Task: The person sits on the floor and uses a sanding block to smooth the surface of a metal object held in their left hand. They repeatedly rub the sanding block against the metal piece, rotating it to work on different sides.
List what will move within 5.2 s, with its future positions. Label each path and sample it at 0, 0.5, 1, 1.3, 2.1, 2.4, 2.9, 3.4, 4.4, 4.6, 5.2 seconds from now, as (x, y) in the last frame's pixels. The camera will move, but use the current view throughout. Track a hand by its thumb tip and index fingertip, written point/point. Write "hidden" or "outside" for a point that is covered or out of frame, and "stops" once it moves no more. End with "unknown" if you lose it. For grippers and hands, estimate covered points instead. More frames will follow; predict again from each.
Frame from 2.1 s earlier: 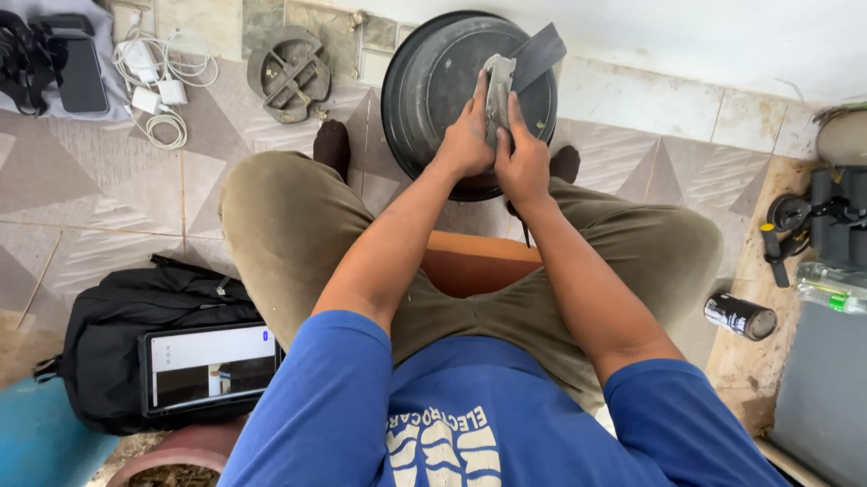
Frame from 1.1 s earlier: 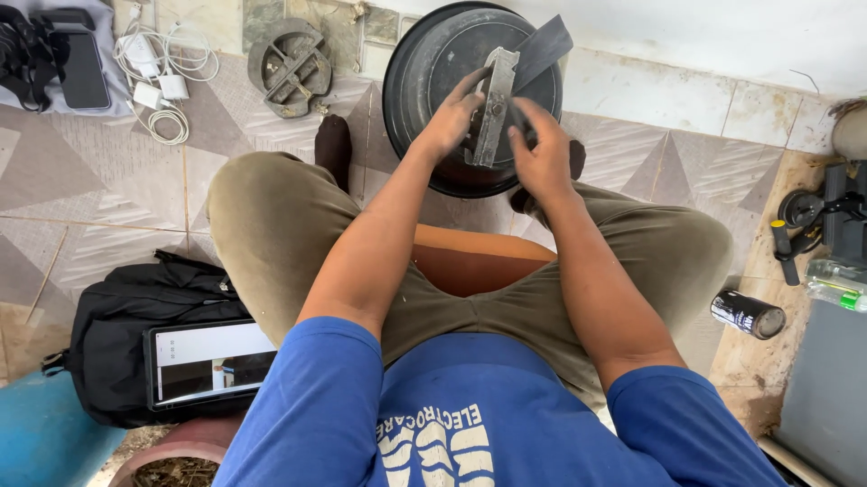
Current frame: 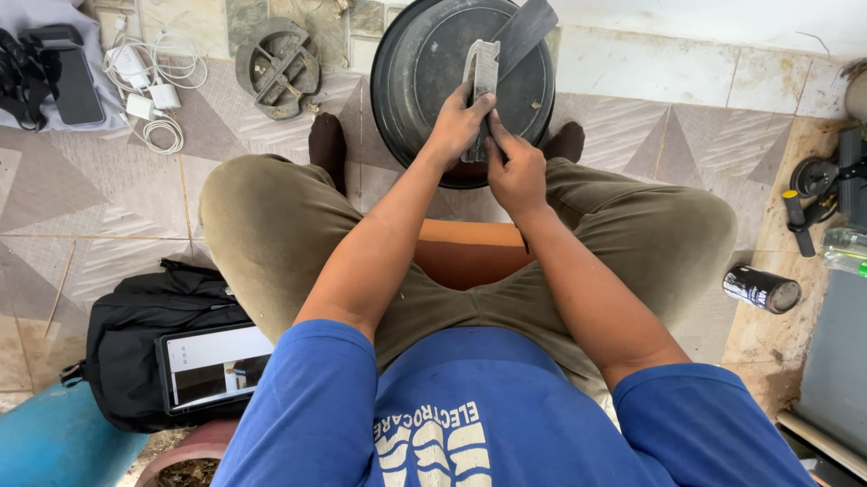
flat metal hand file: (509, 169) (500, 178) (500, 176) (498, 174) (498, 174) (496, 174) (494, 168) (494, 131) (485, 112) stops
left hand: (490, 95)/(492, 81) (488, 91)/(488, 101) (486, 88)/(490, 100) (487, 96)/(486, 75) (493, 100)/(486, 81) (491, 99)/(483, 78) (487, 97)/(474, 74) (446, 68)/(494, 66) (440, 61)/(496, 60) (436, 61)/(496, 73) (440, 61)/(488, 67)
right hand: (491, 141)/(492, 112) (492, 151)/(493, 120) (490, 150)/(492, 117) (487, 169)/(496, 134) (489, 169)/(494, 134) (488, 171)/(492, 135) (486, 163)/(490, 130) (493, 148)/(493, 116) (485, 132)/(480, 97) stops

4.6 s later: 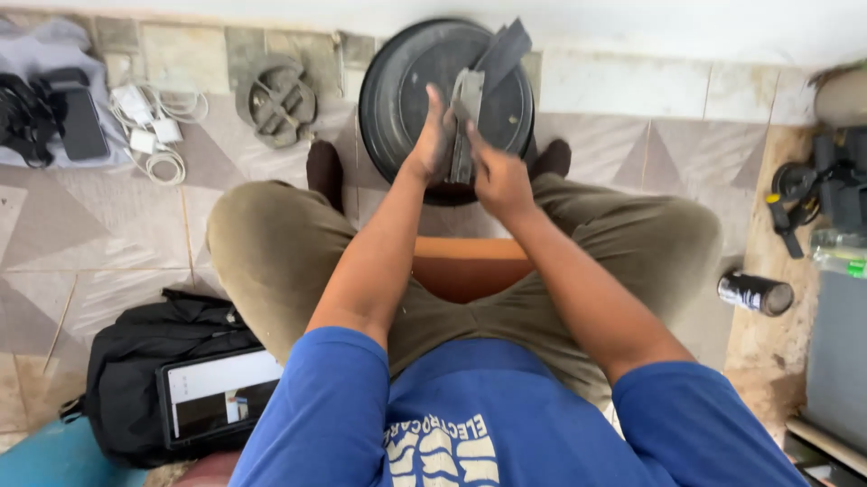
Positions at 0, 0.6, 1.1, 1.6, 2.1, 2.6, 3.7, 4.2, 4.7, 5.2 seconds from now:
grey cast metal piece: (465, 119) (466, 123) (466, 121) (464, 124) (462, 122) (465, 113) (465, 114) (464, 122) (465, 143) (445, 122)
flat metal hand file: (474, 135) (477, 134) (473, 122) (486, 145) (483, 146) (470, 121) (472, 131) (546, 180) (522, 164) (503, 176)
left hand: (427, 89)/(484, 97) (431, 89)/(476, 92) (438, 92)/(479, 87) (435, 88)/(488, 93) (429, 86)/(481, 86) (443, 84)/(496, 105) (445, 82)/(495, 110) (466, 78)/(460, 87) (421, 127)/(448, 116) (440, 135)/(423, 133)
right hand: (478, 157)/(469, 123) (481, 155)/(470, 117) (472, 137)/(466, 105) (487, 161)/(481, 130) (486, 163)/(478, 132) (472, 138)/(464, 105) (478, 151)/(467, 119) (532, 157)/(537, 128) (514, 148)/(514, 140) (495, 162)/(490, 129)

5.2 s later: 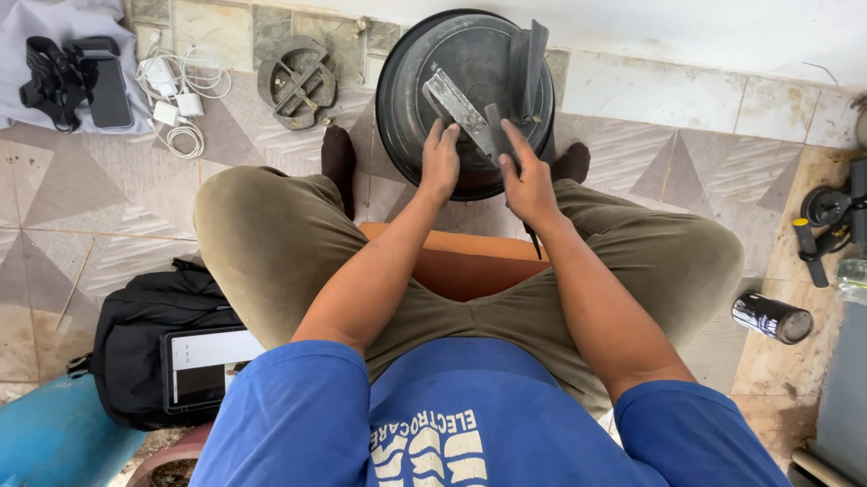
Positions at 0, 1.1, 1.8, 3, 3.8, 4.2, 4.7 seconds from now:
grey cast metal piece: (459, 111) (479, 99) (485, 98) (481, 83) stops
flat metal hand file: (513, 170) (498, 140) (496, 131) (485, 113) (490, 121) (487, 117) (524, 149)
left hand: (452, 123)/(436, 121) (490, 147)/(470, 108) (487, 147)/(472, 114) (479, 128)/(461, 102) (482, 131)/(462, 98) (484, 133)/(464, 105) (484, 131)/(462, 97)
right hand: (506, 155)/(504, 121) (491, 140)/(480, 110) (490, 137)/(480, 105) (483, 121)/(470, 87) (492, 131)/(477, 99) (488, 127)/(475, 96) (527, 153)/(513, 124)

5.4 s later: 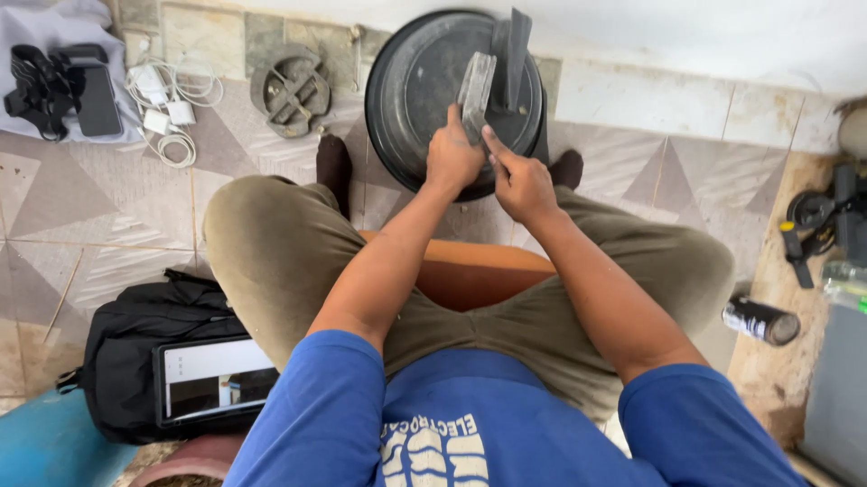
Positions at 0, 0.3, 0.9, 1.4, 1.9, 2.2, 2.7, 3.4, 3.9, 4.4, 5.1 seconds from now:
flat metal hand file: (499, 153) (499, 142) (524, 148) (488, 141) (477, 129) (478, 122) (490, 153) (476, 126) (490, 153) (486, 135) (511, 154)
left hand: (483, 137)/(460, 110) (484, 146)/(469, 114) (453, 143)/(454, 110) (463, 138)/(449, 126) (464, 142)/(449, 131) (461, 138)/(452, 125) (457, 135)/(450, 127) (457, 137)/(449, 128) (464, 143)/(450, 131) (465, 141)/(453, 126) (471, 136)/(450, 131)
right hand: (497, 159)/(485, 130) (497, 143)/(486, 111) (520, 152)/(508, 122) (486, 149)/(472, 118) (475, 137)/(462, 106) (476, 127)/(464, 95) (485, 159)/(476, 132) (474, 127)/(465, 98) (490, 160)/(479, 128) (488, 149)/(472, 114) (501, 162)/(499, 131)

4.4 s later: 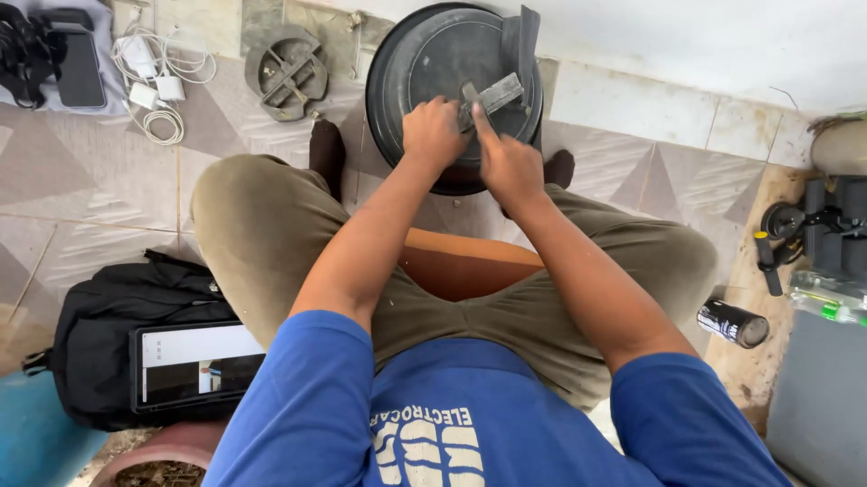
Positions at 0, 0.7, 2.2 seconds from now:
flat metal hand file: (488, 130) (513, 150) (513, 149)
right hand: (489, 144)/(475, 108) (503, 157)/(502, 125) (507, 158)/(507, 118)

